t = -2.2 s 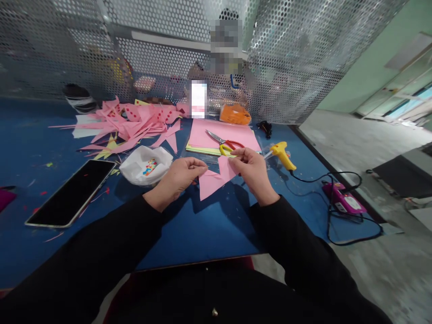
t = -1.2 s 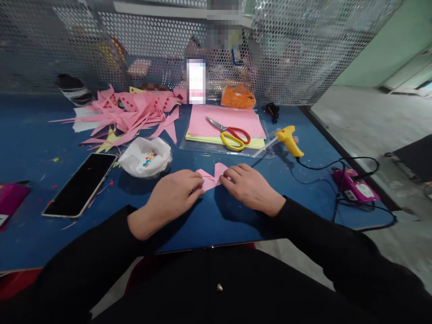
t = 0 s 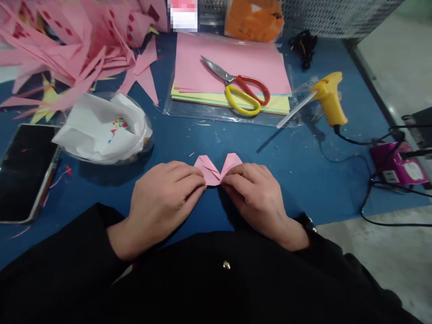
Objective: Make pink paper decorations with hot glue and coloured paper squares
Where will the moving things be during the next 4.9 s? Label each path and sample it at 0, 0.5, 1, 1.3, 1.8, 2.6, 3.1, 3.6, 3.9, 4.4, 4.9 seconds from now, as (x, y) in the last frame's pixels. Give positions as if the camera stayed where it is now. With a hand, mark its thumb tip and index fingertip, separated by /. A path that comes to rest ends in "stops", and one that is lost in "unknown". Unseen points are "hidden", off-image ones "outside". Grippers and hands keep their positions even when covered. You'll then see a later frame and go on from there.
left hand: (205, 183)/(206, 184) (212, 182)/(214, 186) (214, 179)/(212, 185) (216, 181)/(213, 181) (223, 204)/(225, 191) (224, 202)/(223, 186) (221, 201)/(221, 187) (208, 180)/(208, 185) (203, 178)/(202, 186) (192, 177)/(190, 186) (177, 180)/(178, 189)
right hand: (226, 180)/(221, 184) (226, 181)/(226, 184) (228, 180)/(230, 184) (227, 179)/(230, 183) (228, 179)/(231, 183) (249, 176)/(252, 180) (237, 203)/(223, 189) (225, 206)/(214, 192) (225, 206)/(212, 192) (228, 208)/(211, 192) (226, 210)/(211, 192)

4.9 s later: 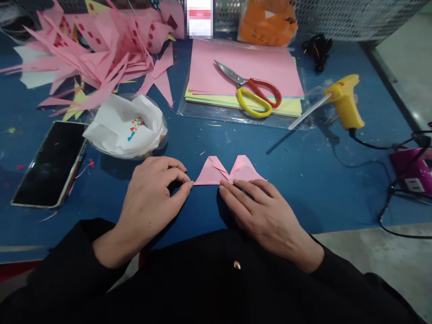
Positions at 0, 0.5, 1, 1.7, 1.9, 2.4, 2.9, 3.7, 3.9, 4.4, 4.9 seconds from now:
left hand: (188, 176)/(188, 184) (218, 209)/(225, 184) (198, 216)/(200, 189) (213, 186)/(209, 191) (215, 185)/(212, 188) (216, 184)/(213, 185) (214, 175)/(215, 178) (216, 182)/(220, 175) (227, 199)/(229, 182) (230, 203)/(228, 183) (230, 204)/(231, 182)
right hand: (234, 208)/(220, 189) (236, 207)/(220, 186) (252, 198)/(244, 183) (244, 183)/(240, 186) (243, 182)/(238, 183) (231, 179)/(229, 184) (232, 176)/(231, 181) (233, 176)/(233, 179) (233, 176)/(233, 180) (245, 174)/(245, 179) (246, 176)/(250, 177)

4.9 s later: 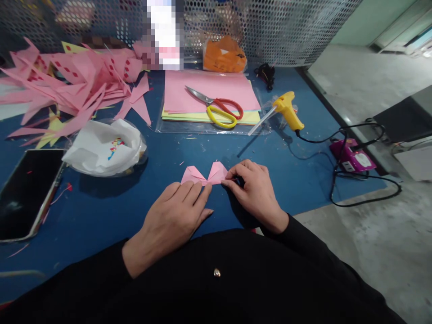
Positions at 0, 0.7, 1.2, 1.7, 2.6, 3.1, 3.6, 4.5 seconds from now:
left hand: (211, 206)/(210, 186) (210, 207)/(210, 185) (210, 205)/(210, 186) (193, 183)/(195, 183) (170, 186)/(170, 194) (204, 209)/(206, 187) (189, 210)/(191, 190) (198, 186)/(198, 188)
right hand: (223, 179)/(227, 180) (227, 176)/(232, 178) (228, 196)/(217, 180) (212, 205)/(206, 184) (207, 208)/(201, 186) (210, 206)/(202, 188) (213, 205)/(201, 186) (210, 184)/(210, 184)

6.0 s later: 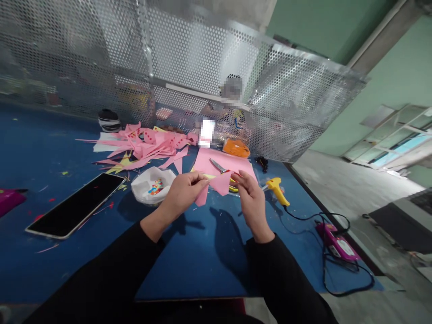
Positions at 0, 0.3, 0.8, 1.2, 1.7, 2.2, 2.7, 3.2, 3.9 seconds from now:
folded pink paper piece with two wings: (213, 184) (218, 194) (220, 194) (217, 189) (221, 194) (227, 195) (230, 191) (215, 191) (213, 190)
left hand: (209, 180)/(210, 186) (218, 189)/(217, 194) (218, 188)/(216, 196) (214, 183)/(212, 190) (219, 189)/(218, 195) (221, 187)/(219, 194) (216, 187)/(214, 190) stops
right hand: (236, 181)/(235, 174) (229, 184)/(226, 185) (238, 181)/(234, 180) (248, 178)/(248, 197) (232, 182)/(232, 190) (241, 180)/(244, 193) (245, 178)/(248, 193) (237, 182)/(236, 182) (231, 185)/(236, 191)

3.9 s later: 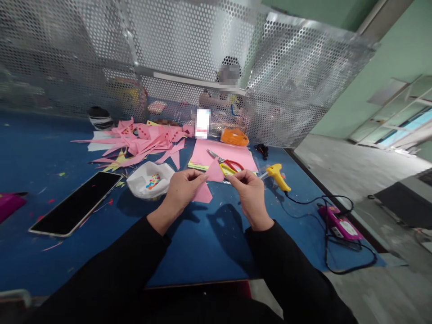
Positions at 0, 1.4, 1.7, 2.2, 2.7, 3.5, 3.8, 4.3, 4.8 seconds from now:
folded pink paper piece with two wings: (209, 180) (210, 199) (210, 208) (216, 211) (218, 210) stops
left hand: (211, 174)/(207, 181) (197, 183)/(202, 179) (196, 220)/(207, 221) (208, 232)/(214, 231) (214, 230)/(212, 230) (213, 224)/(212, 227) (213, 222)/(211, 225) (210, 219)/(210, 223) (213, 222)/(214, 226)
right hand: (227, 174)/(233, 180) (212, 205)/(206, 206) (206, 228)/(201, 228) (216, 229)/(214, 230) (219, 227)/(217, 230) (220, 227)/(220, 230) stops

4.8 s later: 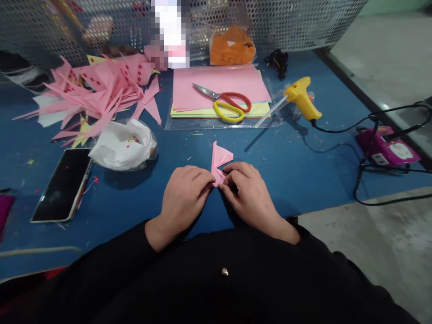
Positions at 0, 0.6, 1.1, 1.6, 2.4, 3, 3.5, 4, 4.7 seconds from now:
folded pink paper piece with two wings: (219, 165) (219, 167) (218, 167) (217, 167) (216, 170) (202, 176) (207, 159) (209, 172) (209, 176)
left hand: (211, 180)/(214, 184) (209, 201)/(219, 189) (207, 204)/(216, 189) (212, 208)/(223, 185) (211, 184)/(209, 185) (189, 178)/(192, 164) (219, 189)/(218, 174) (206, 184)/(210, 185) (212, 199)/(213, 199)
right hand: (222, 183)/(223, 187) (229, 196)/(221, 180) (225, 215)/(219, 191) (226, 215)/(220, 191) (235, 201)/(227, 183) (207, 163)/(204, 166) (218, 169)/(221, 159) (229, 184)/(223, 174) (224, 196)/(220, 195)

